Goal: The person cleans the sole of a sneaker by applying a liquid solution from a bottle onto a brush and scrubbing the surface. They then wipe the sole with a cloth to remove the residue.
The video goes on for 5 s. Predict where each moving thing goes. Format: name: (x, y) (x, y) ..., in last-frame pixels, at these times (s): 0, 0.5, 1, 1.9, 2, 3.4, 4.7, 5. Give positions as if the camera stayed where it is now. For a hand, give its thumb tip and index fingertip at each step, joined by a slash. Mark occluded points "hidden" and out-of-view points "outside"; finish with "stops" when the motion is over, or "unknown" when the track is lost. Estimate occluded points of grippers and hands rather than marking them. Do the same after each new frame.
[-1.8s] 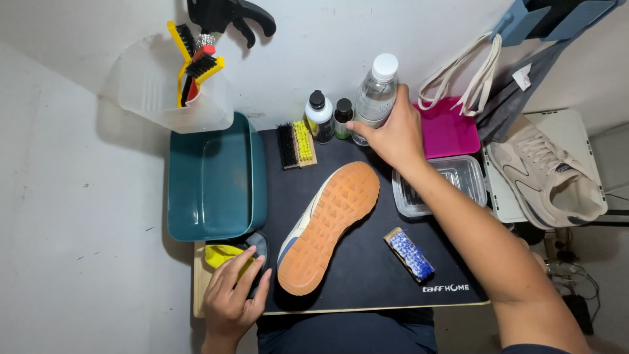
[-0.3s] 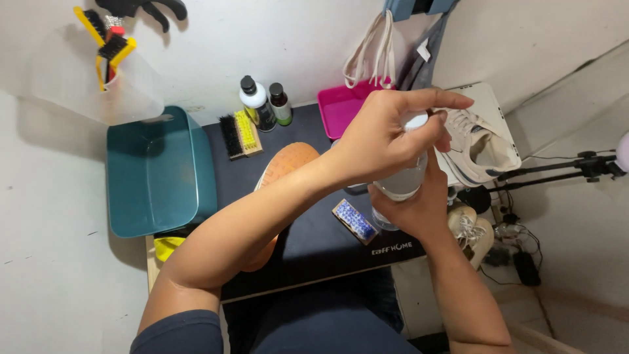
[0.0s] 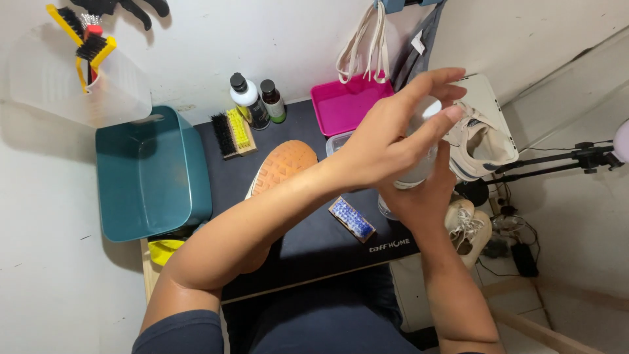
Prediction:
clear plastic water bottle: (411, 169) (414, 167) (412, 168) (417, 178) (415, 178) (406, 180) stops
white bottle cap: (429, 108) (427, 109) (406, 94) (316, 95) (312, 94) (300, 95) stops
left hand: (455, 114)/(462, 74) (441, 120)/(454, 89) (436, 102)/(415, 80) (338, 92)/(323, 81) (333, 91)/(318, 80) (322, 92)/(310, 84) stops
right hand: (376, 169)/(431, 133) (389, 168)/(427, 138) (389, 178)/(427, 153) (406, 192)/(428, 165) (404, 192)/(427, 164) (402, 196)/(420, 165) stops

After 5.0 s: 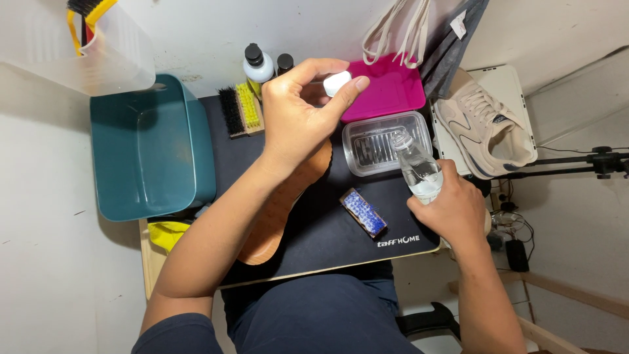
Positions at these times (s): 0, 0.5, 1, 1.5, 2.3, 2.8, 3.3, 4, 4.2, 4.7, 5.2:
clear plastic water bottle: (424, 180) (428, 178) (440, 172) (439, 175) (433, 184) (439, 178) (430, 176) (408, 202) (394, 203) (378, 202) (360, 144)
white bottle cap: (337, 84) (343, 87) (382, 97) (441, 110) (354, 75) (345, 76) (448, 119) (453, 150) (420, 143) (394, 128) (382, 43)
left hand: (363, 83)/(350, 72) (368, 89)/(356, 75) (409, 106)/(396, 72) (467, 124)/(465, 100) (377, 76)/(375, 65) (367, 78)/(365, 63) (477, 129)/(474, 109) (447, 141)/(499, 142) (496, 183)/(498, 169) (452, 147)/(481, 143) (299, 134)/(293, 64)
right hand: (418, 199)/(440, 167) (417, 196)/(441, 165) (419, 183)/(458, 152) (411, 184)/(456, 156) (427, 202)/(448, 171) (426, 194)/(456, 164) (401, 182)/(449, 150) (375, 231)/(389, 192) (367, 216)/(385, 169) (354, 238)/(351, 203) (344, 146)/(330, 138)

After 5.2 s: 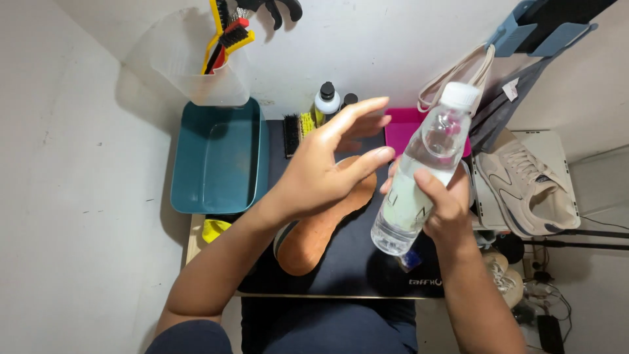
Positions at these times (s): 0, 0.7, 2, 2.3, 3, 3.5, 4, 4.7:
clear plastic water bottle: (419, 177) (387, 96) (381, 100) stops
white bottle cap: (459, 96) (416, 49) (394, 63) stops
white cleaner bottle with black flip cap: (327, 104) (327, 104) (317, 110) (323, 109) (474, 244) (463, 247) (474, 255) (466, 246)
beige sneaker with orange sole: (323, 219) (323, 211) (313, 217) (319, 215) (329, 216) (336, 211) stops
left hand: (391, 155)/(389, 103) (331, 275)/(303, 211) (315, 274)/(271, 227) (313, 275)/(266, 230) (327, 267)/(296, 226) (439, 290)/(438, 259) (473, 267)/(480, 237) (443, 270)/(454, 233)
right hand: (415, 173)/(399, 166) (369, 93)/(392, 77) (318, 101)/(319, 85) (319, 102)/(332, 95) (493, 234)/(516, 237) (487, 245)/(495, 242) (511, 253)/(504, 250) (444, 244)/(462, 228)

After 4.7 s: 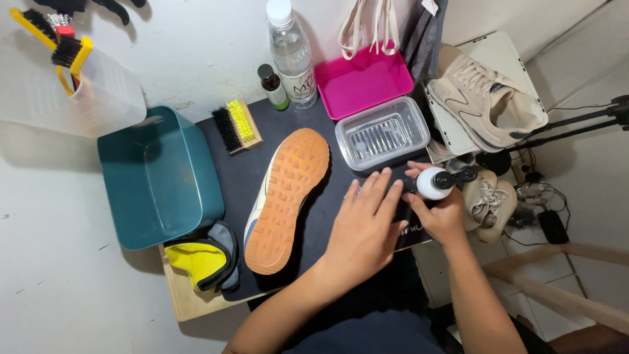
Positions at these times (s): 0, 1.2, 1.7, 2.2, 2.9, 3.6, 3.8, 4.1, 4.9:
white cleaner bottle with black flip cap: (429, 184) (421, 127) (424, 125) (431, 123) (432, 127) (431, 133) (432, 134) (425, 142) (352, 212)
left hand: (401, 222)/(399, 182) (288, 234)/(258, 202) (288, 235)/(257, 201) (290, 235)/(259, 201) (290, 234)/(260, 202) (287, 233)/(254, 197) (291, 227)/(258, 188) (323, 227)/(295, 175) (354, 237)/(329, 186)
right hand: (401, 192)/(416, 169) (438, 147)/(449, 121) (436, 146)/(450, 118) (433, 146)/(462, 115) (430, 147)/(460, 120) (400, 155)/(434, 128) (397, 152)/(424, 120) (391, 158)/(419, 143) (332, 236)/(332, 222)

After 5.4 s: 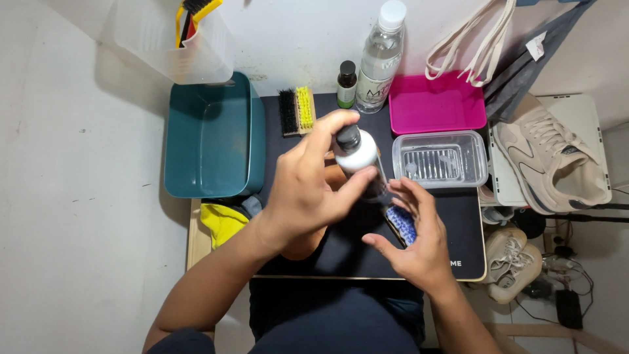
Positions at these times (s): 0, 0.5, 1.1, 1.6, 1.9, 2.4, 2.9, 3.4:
white cleaner bottle with black flip cap: (359, 160) (329, 78) (324, 81) stops
wooden brush with blue bristles: (401, 225) (405, 230) (425, 233) (460, 167) (428, 156) (429, 160) (430, 165) (427, 170)
beige sneaker with orange sole: (319, 202) (319, 202) (319, 202) (330, 187) (326, 180) stops
left hand: (372, 170)/(354, 119) (342, 90)/(330, 58) (352, 103)/(327, 60) (317, 217)/(303, 184) (373, 213)/(371, 185) (393, 186)/(387, 143) (406, 188)/(394, 145) (408, 188)/(396, 143)
right hand: (365, 238)/(403, 179) (392, 247)/(425, 221) (419, 248)/(435, 226) (477, 181)/(463, 151) (435, 170)/(435, 147) (441, 175)/(436, 153) (443, 180)/(439, 158) (440, 181)/(433, 160)

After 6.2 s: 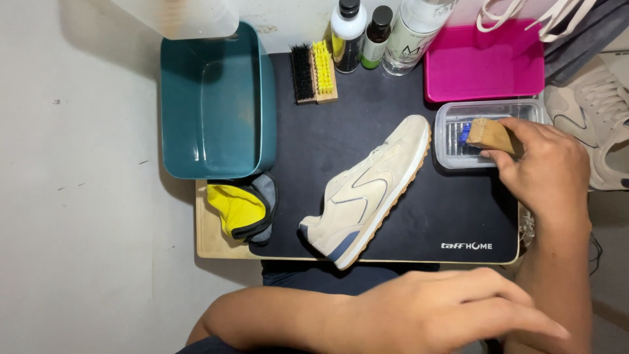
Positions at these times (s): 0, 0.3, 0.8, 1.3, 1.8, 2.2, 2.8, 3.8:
wooden brush with blue bristles: (487, 136) (492, 134) (502, 132) (527, 124) (533, 134) (526, 129) (510, 134) (521, 135)
beige sneaker with orange sole: (369, 192) (377, 185) (356, 172) (352, 170) (356, 169) (361, 166) (354, 169) (341, 200)
left hand: (492, 340)/(556, 333) (387, 269)/(378, 214) (319, 209)/(315, 187) (312, 210)/(312, 182) (315, 205)/(315, 177) (335, 228)/(323, 193) (352, 231)/(300, 182) (330, 252)/(297, 204)
right hand: (486, 151)/(503, 123) (497, 149)/(509, 120) (521, 153)/(520, 116) (528, 140)/(545, 104) (574, 132)/(540, 116) (536, 132)/(537, 114) (514, 141)/(523, 121) (531, 142)/(524, 124)

